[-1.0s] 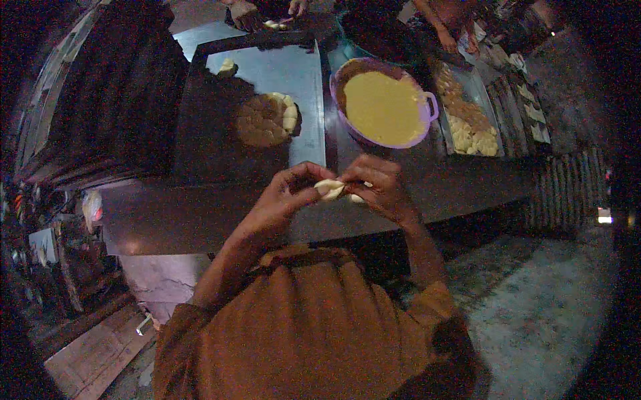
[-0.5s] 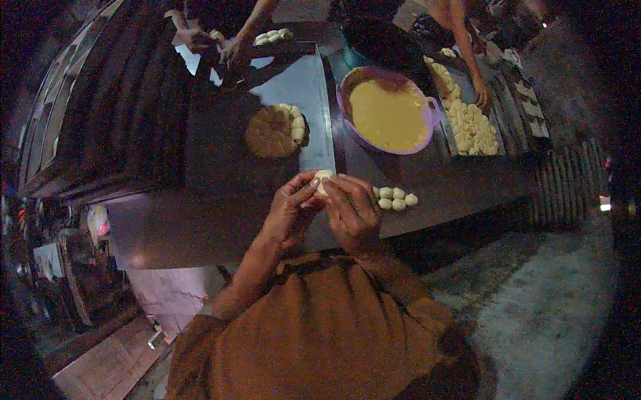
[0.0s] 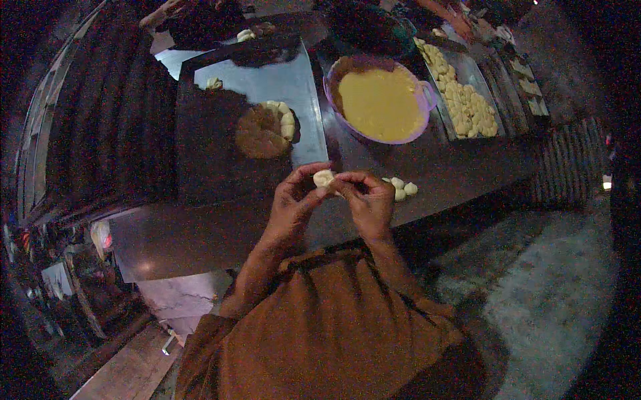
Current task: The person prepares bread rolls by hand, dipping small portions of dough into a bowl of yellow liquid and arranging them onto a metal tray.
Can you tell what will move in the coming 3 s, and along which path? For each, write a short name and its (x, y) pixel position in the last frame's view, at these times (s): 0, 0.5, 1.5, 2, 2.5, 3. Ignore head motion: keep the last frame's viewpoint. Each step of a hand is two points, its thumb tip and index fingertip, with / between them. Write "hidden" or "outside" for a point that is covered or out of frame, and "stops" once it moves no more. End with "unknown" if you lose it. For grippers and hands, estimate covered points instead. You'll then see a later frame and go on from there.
small dough ball: (324, 179) (358, 183) (399, 220) (388, 203) (388, 201) (389, 207)
left hand: (323, 182)/(326, 168) (354, 177)/(357, 173) (410, 222)/(413, 201) (380, 194)/(383, 179) (381, 188)/(379, 169) (347, 200)/(349, 179)
right hand: (335, 183)/(338, 178) (368, 194)/(364, 185) (400, 222)/(399, 214) (393, 209)/(391, 201) (390, 205)/(394, 192) (391, 196)/(390, 186)

